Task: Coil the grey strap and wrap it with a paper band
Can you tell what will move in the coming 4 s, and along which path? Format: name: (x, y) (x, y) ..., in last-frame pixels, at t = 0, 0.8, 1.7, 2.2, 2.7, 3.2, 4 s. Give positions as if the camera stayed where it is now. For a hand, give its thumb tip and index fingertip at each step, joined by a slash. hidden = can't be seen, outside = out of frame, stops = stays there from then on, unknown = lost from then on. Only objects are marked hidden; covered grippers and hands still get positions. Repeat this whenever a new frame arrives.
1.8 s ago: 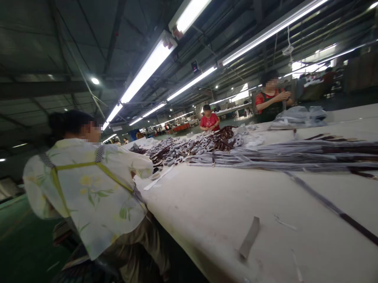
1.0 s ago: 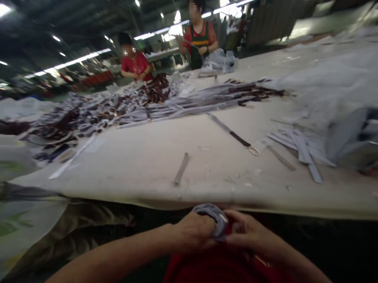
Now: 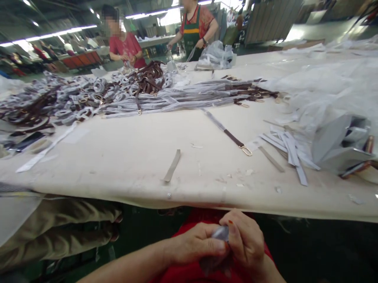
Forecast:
grey strap with brown ends and gold clasps: (217, 245) (178, 231) (181, 219) (195, 235) (195, 225) (204, 234) (215, 234)
white paper band: (172, 166) (172, 166) (203, 229) (228, 249) (214, 236) (214, 243) (203, 236)
left hand: (228, 249)/(232, 259) (172, 233)/(187, 236) (170, 211)/(182, 213) (185, 223)/(196, 233) (192, 227)/(195, 225) (200, 241)/(203, 226) (217, 251)/(217, 244)
right hand: (233, 225)/(224, 233) (172, 192)/(170, 189) (239, 251)/(232, 257) (274, 268)/(260, 273) (228, 242)/(224, 247) (217, 245)/(224, 256) (218, 247)/(212, 246)

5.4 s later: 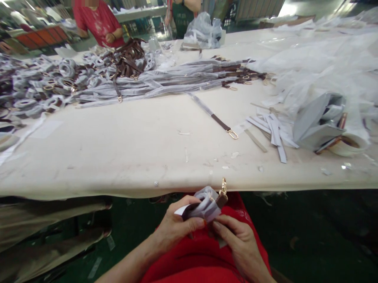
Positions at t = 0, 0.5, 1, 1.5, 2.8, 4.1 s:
grey strap with brown ends and gold clasps: (207, 204) (206, 199) (202, 195) (204, 196) (207, 201) (204, 194)
white paper band: (188, 211) (196, 224) (207, 213) (206, 209) (208, 213) (209, 204)
left hand: (205, 224)/(203, 209) (210, 218)/(209, 208) (200, 207)/(208, 196) (198, 213)/(205, 197) (205, 212)/(205, 202) (205, 210)/(209, 197)
right hand: (214, 223)/(209, 226) (211, 228)/(206, 212) (204, 213)/(202, 201) (203, 210)/(200, 206) (219, 226)/(206, 208) (214, 209)/(213, 212)

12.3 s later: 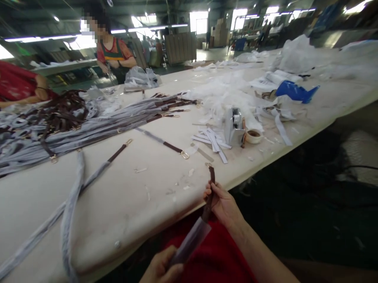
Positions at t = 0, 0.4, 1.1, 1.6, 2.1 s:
grey strap with brown ends and gold clasps: (193, 240) (228, 225) (275, 209) (266, 215) (298, 220)
left hand: (188, 266)/(182, 270) (214, 238)/(209, 241) (260, 219)/(251, 224) (250, 222)/(243, 228) (280, 218)/(277, 233)
right hand: (211, 182)/(212, 183) (260, 181)/(258, 178) (320, 200)/(304, 191) (329, 190)/(306, 187) outside/(358, 192)

